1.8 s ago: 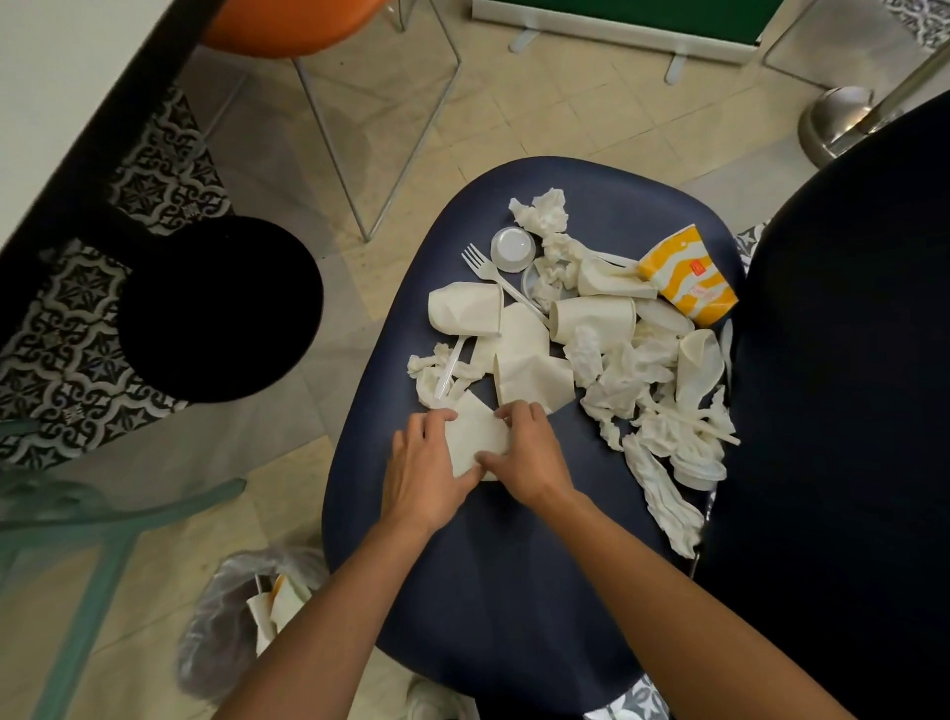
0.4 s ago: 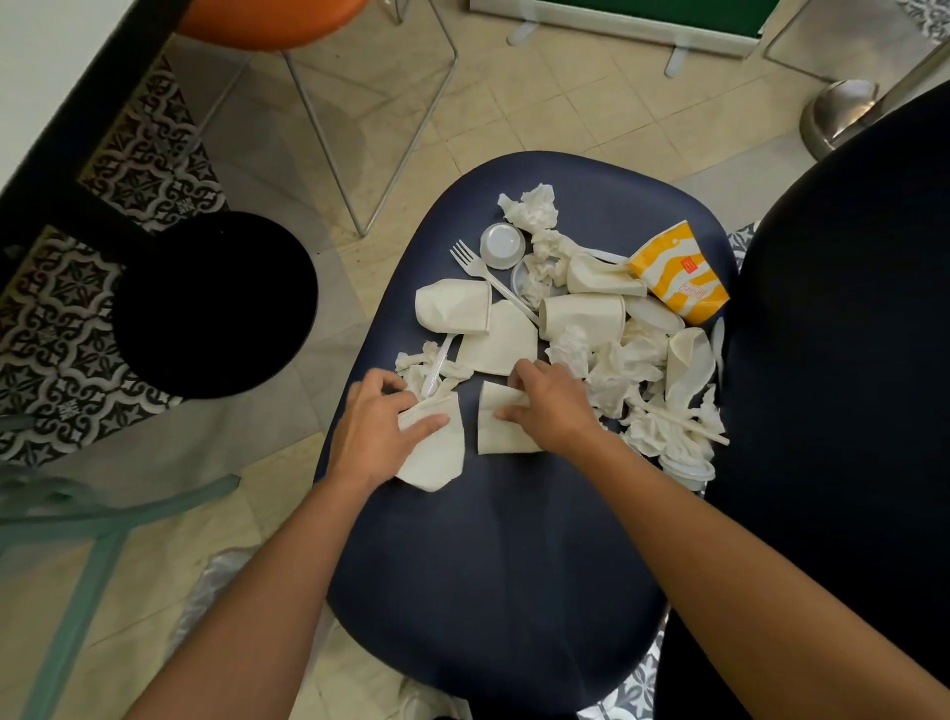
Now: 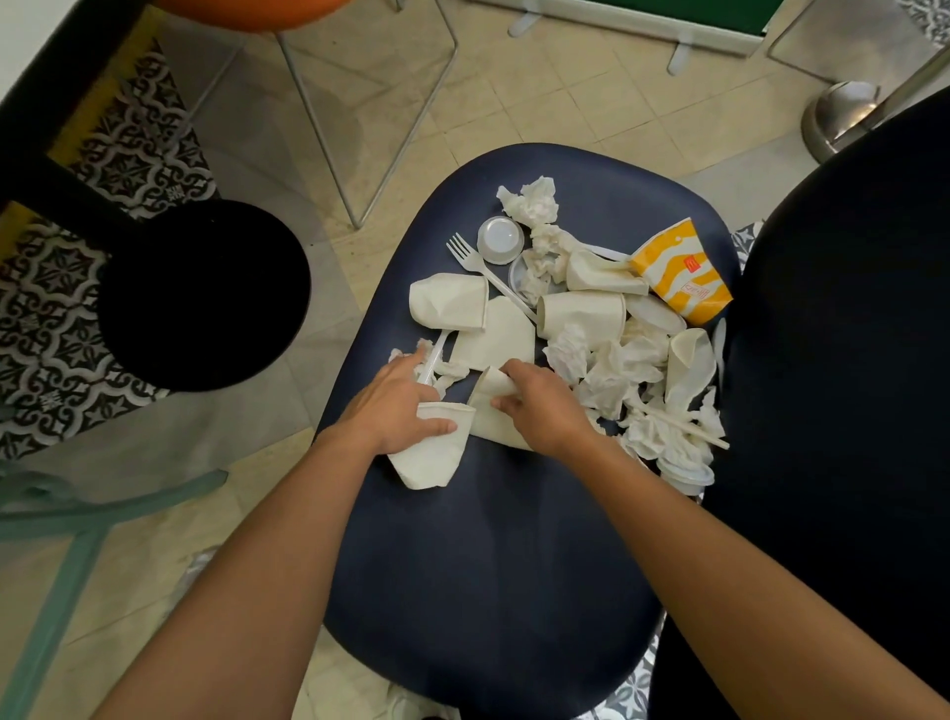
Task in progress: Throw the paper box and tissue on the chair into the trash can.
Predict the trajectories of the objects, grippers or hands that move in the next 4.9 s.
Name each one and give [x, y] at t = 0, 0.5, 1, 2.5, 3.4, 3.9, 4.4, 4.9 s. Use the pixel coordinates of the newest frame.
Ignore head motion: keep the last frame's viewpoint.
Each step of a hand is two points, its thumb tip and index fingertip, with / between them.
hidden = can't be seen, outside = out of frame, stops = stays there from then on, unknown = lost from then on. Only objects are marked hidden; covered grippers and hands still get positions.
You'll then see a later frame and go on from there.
flattened white paper cup: [432, 444] [429, 450] [370, 489] [221, 627] hidden hidden hidden hidden
flattened white paper cup: [500, 408] [498, 414] [461, 443] [249, 621] hidden hidden hidden hidden
long twisted white tissue: [644, 471] [644, 471] [644, 471] [644, 471] [644, 471] [644, 471] [644, 471] [626, 453]
left hand: [455, 422]/[446, 405] [439, 430]/[424, 423] [379, 481]/[367, 440] [246, 651]/[218, 626] [198, 695]/[169, 657] [270, 650]/[242, 585] [431, 499]/[413, 441] [516, 448]/[507, 401]
right hand: [493, 392]/[501, 376] [501, 399]/[511, 389] [460, 420]/[475, 417] [270, 636]/[256, 595] [219, 677]/[214, 626] [319, 616]/[324, 551] [491, 475]/[502, 432] [621, 504]/[618, 451]

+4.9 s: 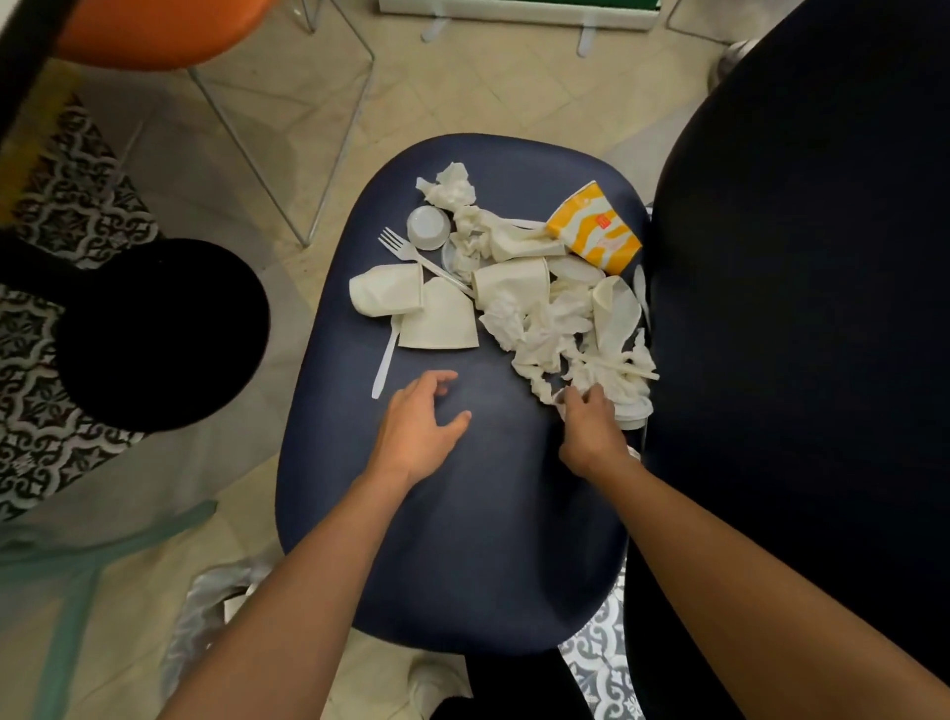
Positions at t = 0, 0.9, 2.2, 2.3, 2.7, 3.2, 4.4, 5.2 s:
long twisted white tissue: [579, 404] [520, 445] [505, 424] [505, 426] [513, 433] [516, 437] [282, 622] outside
large crumpled white tissue: [543, 341] [543, 341] [546, 345] [547, 343] [557, 348] [560, 355] [265, 517] outside
crumpled tissue with plastic fork: [617, 379] [617, 379] [608, 396] [607, 395] [607, 404] [595, 402] [369, 508] [152, 717]
left hand: [465, 408]/[453, 369] [529, 408]/[549, 361] [543, 377]/[518, 337] [550, 379]/[522, 323] [557, 367]/[535, 335] [547, 368]/[538, 360] [245, 538]/[246, 558] outside/[152, 718]
right hand: [574, 445]/[565, 400] [534, 402]/[534, 381] [581, 411]/[591, 397] [580, 411]/[589, 374] [578, 412]/[597, 392] [587, 414]/[598, 381] [356, 508]/[349, 491] outside

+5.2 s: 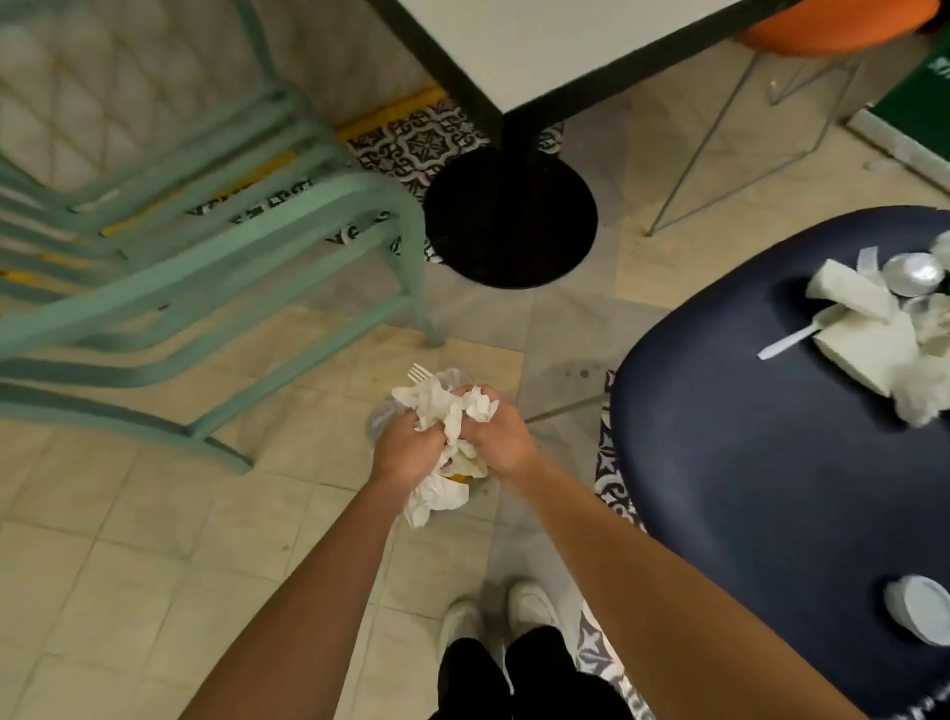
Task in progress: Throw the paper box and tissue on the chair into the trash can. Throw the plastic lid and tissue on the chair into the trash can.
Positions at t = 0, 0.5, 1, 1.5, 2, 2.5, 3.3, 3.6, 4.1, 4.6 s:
large crumpled white tissue: [429, 405] [419, 424] [420, 421] [428, 422] [428, 424] [465, 434] hidden hidden hidden hidden
crumpled tissue with plastic fork: [475, 408] [458, 421] [448, 425] [452, 420] [449, 440] hidden hidden hidden hidden hidden
round plastic lid: [920, 609] [920, 609] [920, 609] [920, 609] [920, 609] [920, 609] [920, 609] [920, 609] [880, 558] [894, 434]
left hand: [448, 420]/[456, 412] [415, 435]/[410, 435] [428, 428]/[411, 425] [435, 433]/[423, 424] [432, 453]/[426, 434] [464, 443]/[457, 419] [728, 413]/[707, 380] [805, 442]/[784, 409] [856, 476]/[830, 443] [908, 436]/[882, 421]
right hand: [437, 431]/[441, 415] [453, 431]/[451, 412] [438, 457]/[446, 420] [454, 442]/[447, 419] [451, 454]/[447, 436] [490, 444]/[479, 413] [779, 456]/[796, 428] [859, 553]/[882, 511] [868, 575]/[890, 543] [870, 452]/[890, 408]

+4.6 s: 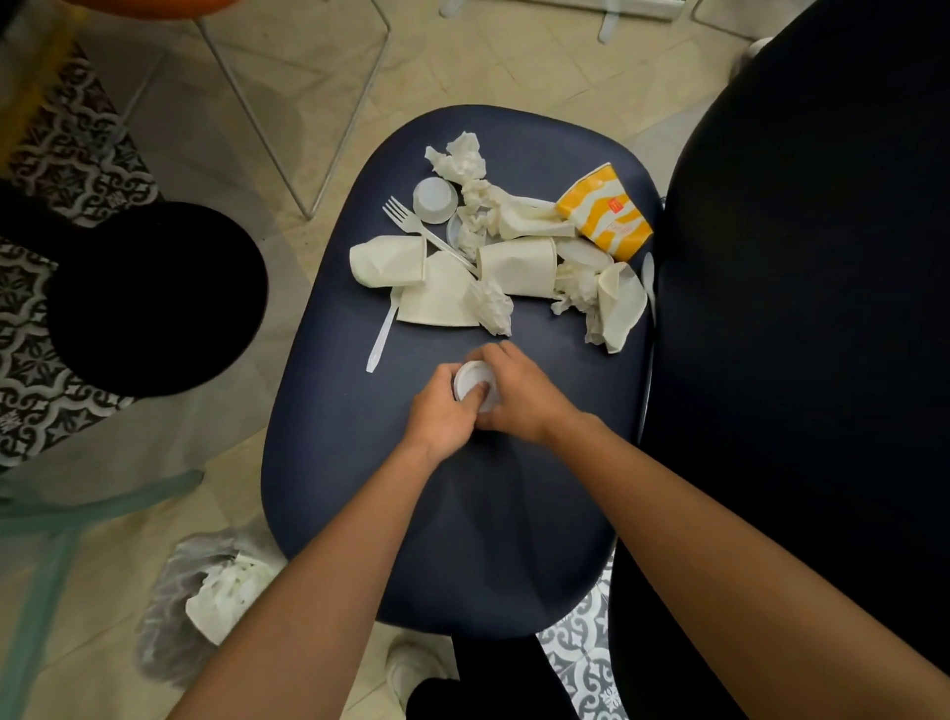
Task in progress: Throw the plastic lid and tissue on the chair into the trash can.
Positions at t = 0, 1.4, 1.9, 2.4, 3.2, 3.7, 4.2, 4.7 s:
round plastic lid: [475, 386] [553, 326] [582, 335] [557, 312] [554, 306] [538, 309] [520, 352] [496, 350]
crushed white paper cup: [620, 304] [635, 281] [575, 285] [561, 312] [558, 313] [544, 313] [524, 338] [496, 339]
white plastic spoon: [649, 273] [649, 273] [649, 273] [648, 264] [617, 292] [615, 299] hidden hidden
left hand: [483, 381]/[472, 369] [568, 315]/[560, 292] [593, 314]/[590, 315] [571, 296]/[563, 290] [567, 296]/[556, 282] [553, 306]/[533, 265] [533, 348]/[525, 323] [506, 349]/[498, 323]
right hand: [466, 418]/[467, 358] [627, 295]/[646, 277] [595, 295]/[595, 297] [628, 285]/[659, 251] [627, 303]/[639, 289] [625, 300]/[626, 302] [599, 268]/[596, 278] [559, 329]/[580, 293]

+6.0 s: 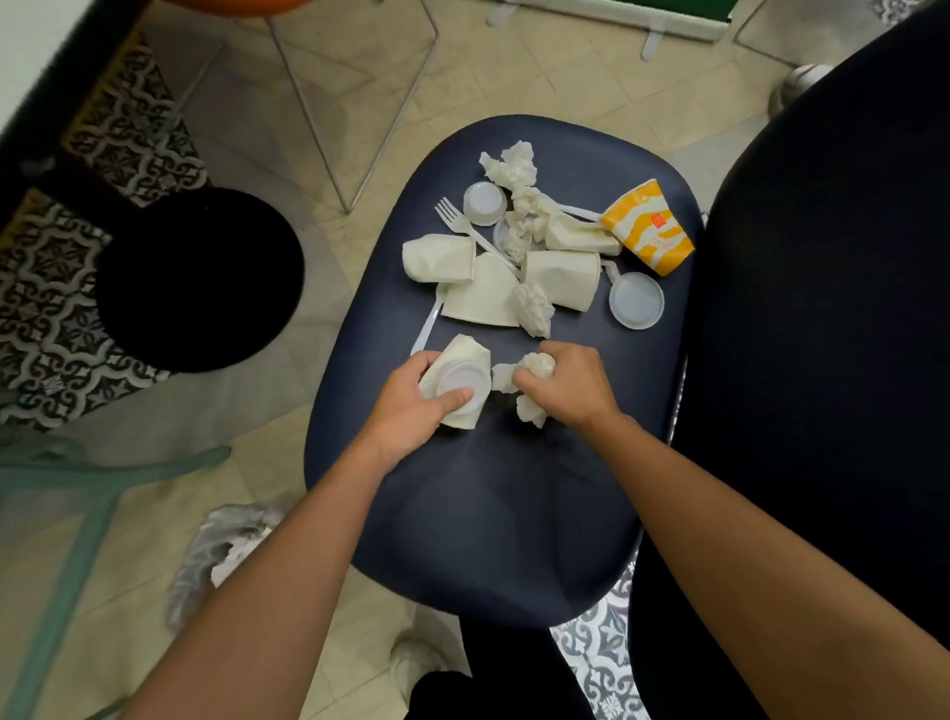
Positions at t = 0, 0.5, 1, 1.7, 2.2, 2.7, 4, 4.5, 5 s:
round plastic lid: [462, 387] [302, 525] [134, 687] [219, 609] [249, 568] [233, 573] hidden hidden hidden
crushed white paper cup: [459, 379] [298, 522] [138, 691] [200, 612] [225, 575] [222, 573] hidden hidden hidden
white plastic spoon: [505, 377] [355, 489] [186, 636] hidden hidden hidden hidden hidden hidden
crumpled white tissue: [533, 386] [387, 501] [220, 641] [235, 565] [260, 552] [263, 567] hidden hidden hidden
small white tissue wad: [531, 309] [531, 309] [531, 309] [531, 309] [531, 309] [531, 309] [531, 309] [526, 321] [520, 333]
left hand: [471, 389]/[461, 362] [311, 532]/[292, 501] [127, 696]/[111, 680] [220, 617]/[175, 606] [236, 579]/[227, 574] [236, 584]/[206, 576] [332, 474]/[301, 436] [434, 367]/[409, 336] [437, 326]/[421, 303]
right hand: [517, 371]/[544, 384] [379, 475]/[392, 494] [163, 632]/[208, 614] [246, 562]/[236, 523] [265, 540]/[265, 534] [265, 557]/[254, 542] [397, 445]/[408, 398] [516, 335]/[512, 286] [529, 348]/[521, 330]

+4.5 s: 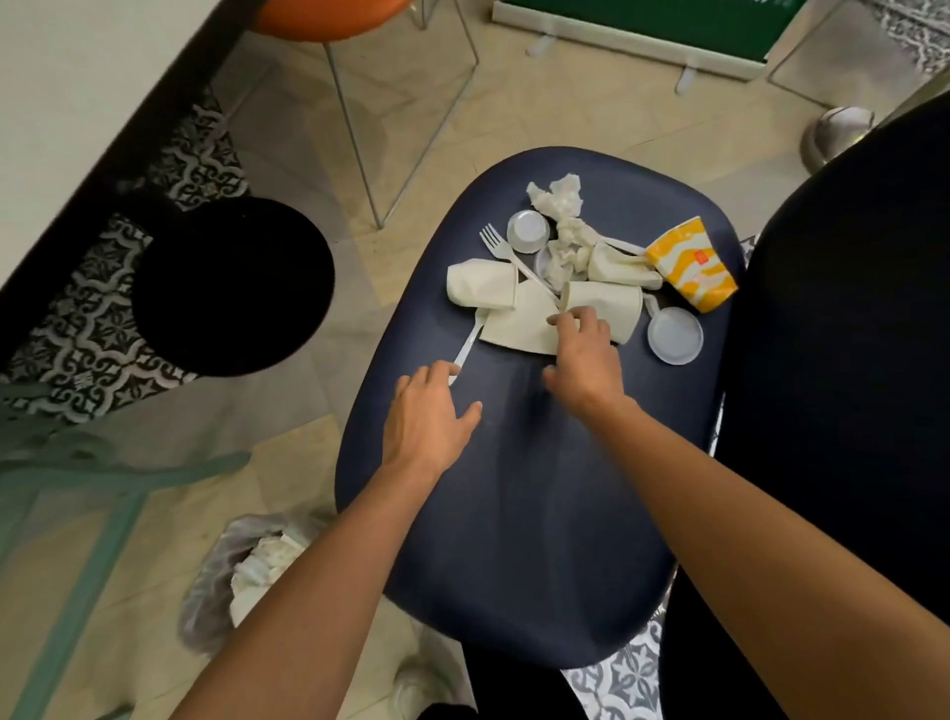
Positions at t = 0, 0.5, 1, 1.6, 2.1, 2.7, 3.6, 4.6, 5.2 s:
white plastic fork: [468, 344] [471, 334] [457, 341] [429, 338] [393, 400] [233, 589] hidden hidden hidden
flattened white paper cup: [521, 321] [521, 321] [513, 317] [511, 343] [481, 383] [255, 557] [259, 562] [243, 568] [243, 568]
left hand: [477, 393]/[453, 360] [479, 351]/[463, 327] [463, 366]/[454, 357] [444, 360]/[439, 376] [379, 435]/[389, 452] [218, 633]/[245, 627] [258, 596]/[263, 590] [254, 618]/[229, 590] [394, 467]/[369, 424]
right hand: [558, 365]/[556, 316] [568, 378]/[559, 359] [516, 326]/[549, 269] [511, 335]/[537, 320] [475, 390]/[491, 354] [251, 586]/[261, 541] [287, 583]/[262, 552] [275, 599]/[274, 541] [469, 462]/[484, 419]

